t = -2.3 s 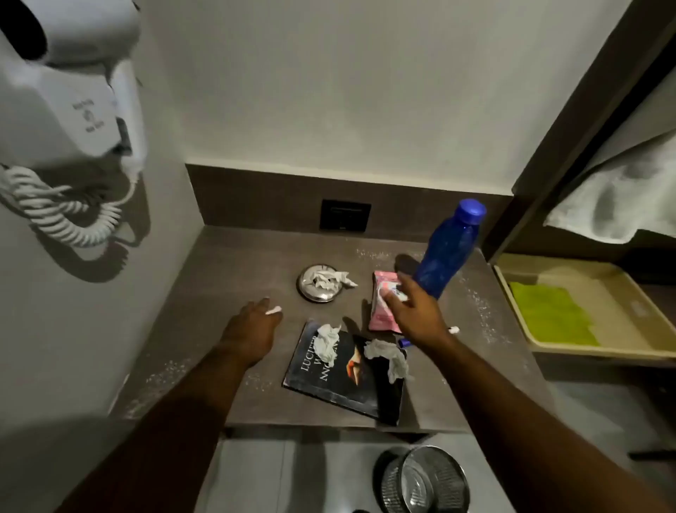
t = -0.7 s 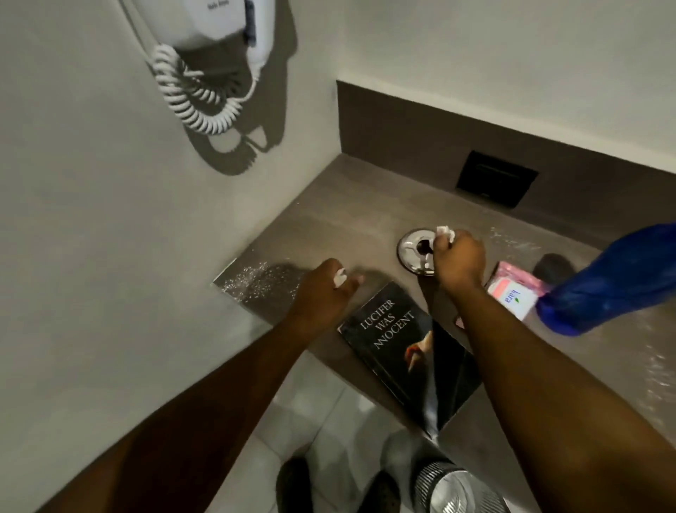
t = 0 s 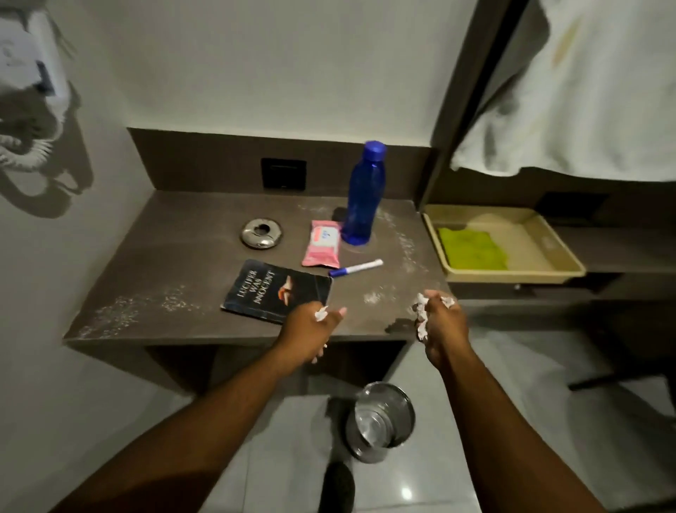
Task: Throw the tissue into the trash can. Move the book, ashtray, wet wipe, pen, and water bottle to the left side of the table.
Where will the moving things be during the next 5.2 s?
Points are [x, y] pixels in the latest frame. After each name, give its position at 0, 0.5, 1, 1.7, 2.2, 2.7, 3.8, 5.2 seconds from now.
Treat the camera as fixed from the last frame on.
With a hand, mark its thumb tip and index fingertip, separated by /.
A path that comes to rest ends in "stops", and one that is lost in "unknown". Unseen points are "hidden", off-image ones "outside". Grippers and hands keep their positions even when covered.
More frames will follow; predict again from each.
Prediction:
crumpled white tissue: [321, 313] [391, 381] hidden hidden hidden hidden hidden hidden
crumpled white tissue: [421, 320] [457, 413] [398, 425] hidden hidden hidden hidden hidden
twisted white tissue: [447, 301] [472, 388] hidden hidden hidden hidden hidden hidden
black paperback book: [277, 293] [277, 293] [277, 293] [277, 293] [277, 293] [277, 293] [254, 285] [176, 218]
left hand: [342, 307]/[328, 327] [405, 369]/[396, 397] [374, 398]/[365, 412] [361, 400]/[355, 435] [279, 311]/[285, 325] [233, 281]/[241, 299] [218, 263]/[241, 284] [170, 248]/[172, 222]
right hand: [421, 300]/[422, 298] [448, 377]/[457, 393] [403, 398]/[394, 405] [418, 389]/[398, 401] [379, 276]/[359, 297] [305, 257]/[321, 263] [271, 262]/[278, 275] [179, 237]/[192, 214]

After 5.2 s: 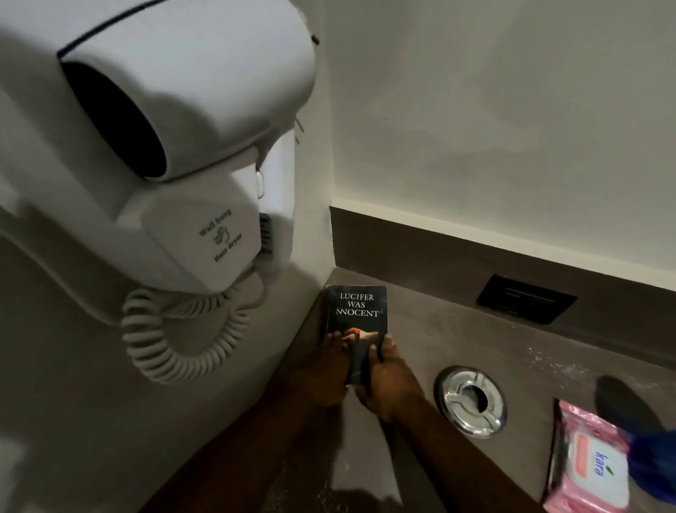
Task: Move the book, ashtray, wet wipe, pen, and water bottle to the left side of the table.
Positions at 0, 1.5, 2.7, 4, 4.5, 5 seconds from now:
black paperback book: [356, 330] [343, 316] stops
round steel ashtray: [471, 401] [425, 334] [407, 306] stops
pink wet wipe pack: [591, 463] [591, 463] [590, 474] [363, 344] [341, 290] [338, 295]
white pen with blue cap: outside outside outside [411, 393] [365, 301] [358, 317]
left hand: [342, 381]/[350, 336] [411, 324]/[405, 327] [587, 452]/[535, 408] [379, 364]/[349, 330] [349, 301]/[332, 287] [343, 314]/[324, 302]
right hand: [357, 374]/[376, 334] [443, 336]/[446, 343] outside [406, 387]/[409, 403] [359, 305]/[365, 314] [390, 313]/[392, 314]

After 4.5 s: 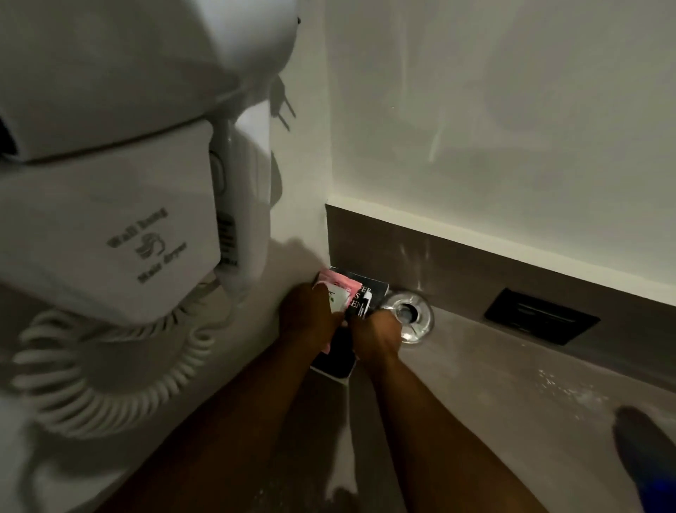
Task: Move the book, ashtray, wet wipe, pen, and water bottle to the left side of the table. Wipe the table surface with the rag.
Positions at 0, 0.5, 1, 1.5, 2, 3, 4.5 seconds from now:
pink wet wipe pack: [336, 296] [331, 303] [324, 316] stops
white pen with blue cap: [361, 311] [346, 334] stops
blue water bottle: outside outside outside outside [624, 407] [387, 328] hidden
left hand: [343, 310]/[325, 293] [335, 326]/[315, 311] [565, 512]/[517, 443] outside outside/[624, 380] [415, 373]/[374, 315] outside
right hand: [354, 315]/[360, 324] [388, 327]/[390, 328] outside outside outside [384, 313]/[405, 269] outside

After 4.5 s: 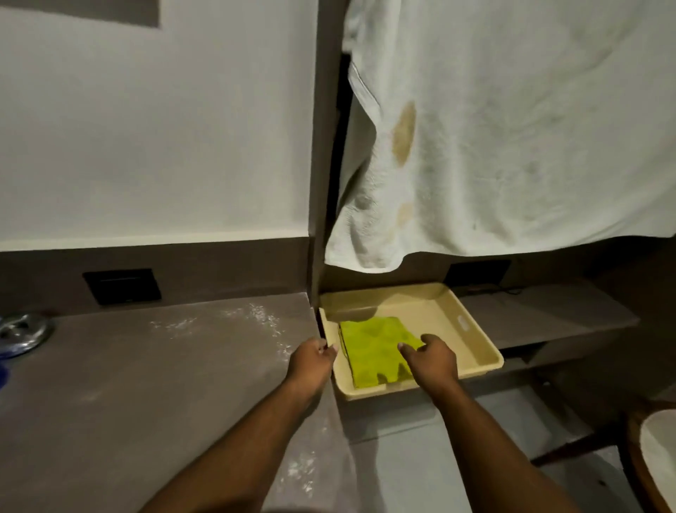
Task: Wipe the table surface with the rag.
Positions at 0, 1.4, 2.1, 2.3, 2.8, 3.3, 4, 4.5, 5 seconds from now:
yellow-green rag: [378, 349] [182, 437] [222, 481] [308, 460] [235, 486] [336, 447] [339, 454] [270, 486] [343, 440]
left hand: [335, 345]/[331, 352] [146, 408]/[145, 402] [93, 441]/[87, 410] [102, 435]/[101, 401] [105, 435]/[104, 403] [105, 435]/[103, 404] [106, 440]/[101, 405] [105, 443]/[102, 404] [102, 445]/[100, 405]
right hand: [397, 344]/[421, 341] [204, 386]/[216, 373] outside/[154, 462] [220, 476]/[250, 429] [134, 506]/[177, 456] [256, 459]/[290, 410] [266, 462]/[300, 417] outside/[209, 451] [265, 445]/[300, 407]

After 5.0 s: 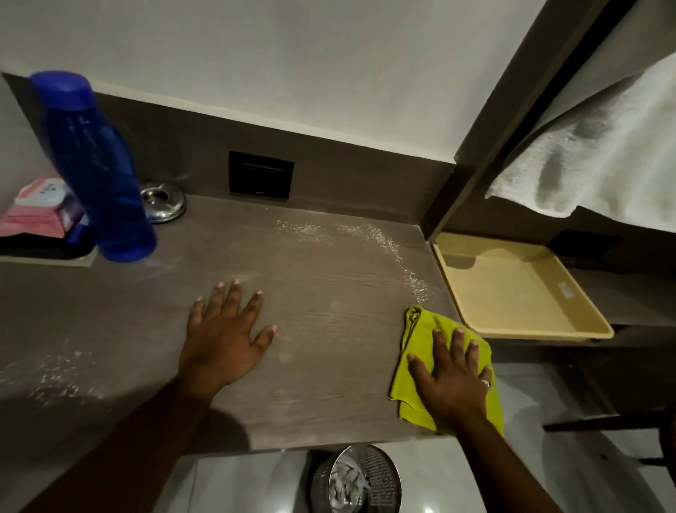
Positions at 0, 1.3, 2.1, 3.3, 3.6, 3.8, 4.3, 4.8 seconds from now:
yellow-green rag: [446, 370] [298, 244] [416, 303] [442, 358] [437, 355] [415, 295] [419, 306] [409, 280]
left hand: [272, 323]/[256, 287] [249, 274]/[224, 296] [295, 290]/[275, 256] [321, 276]/[295, 243] stops
right hand: [414, 357]/[439, 331] [273, 244]/[275, 217] [386, 298]/[399, 270] [404, 369]/[412, 330] [403, 352]/[413, 313] [387, 291]/[400, 261] [390, 304]/[403, 272] [380, 272]/[393, 246]

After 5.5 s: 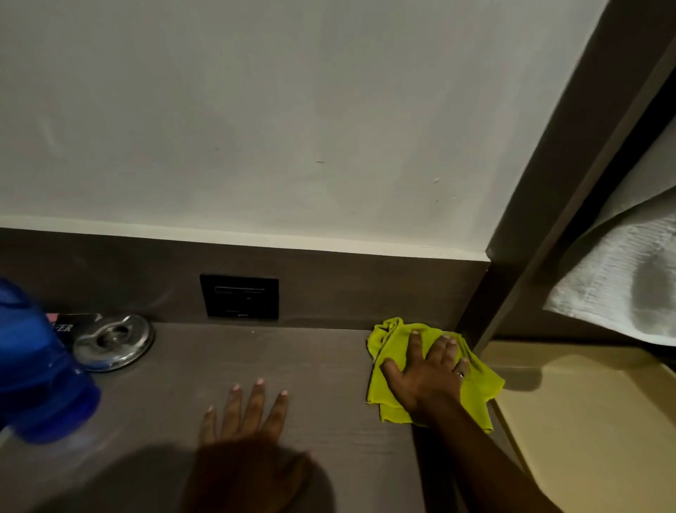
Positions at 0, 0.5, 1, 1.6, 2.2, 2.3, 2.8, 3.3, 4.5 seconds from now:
yellow-green rag: [431, 373] [389, 388] [362, 505] [335, 429] [219, 385] [223, 384] [239, 385] [112, 486] outside
left hand: [308, 473]/[275, 438] [234, 438]/[218, 387] [230, 437]/[218, 400] [383, 436]/[350, 374] [263, 384]/[238, 336] [280, 382]/[247, 333] [288, 394]/[264, 342] [180, 498]/[167, 412] outside
right hand: [387, 356]/[420, 331] [354, 387]/[365, 344] [304, 498]/[337, 429] [437, 446]/[434, 404] [393, 399]/[411, 368] [390, 402]/[409, 371] [386, 412]/[406, 378] [356, 439]/[375, 401] outside/[183, 478]

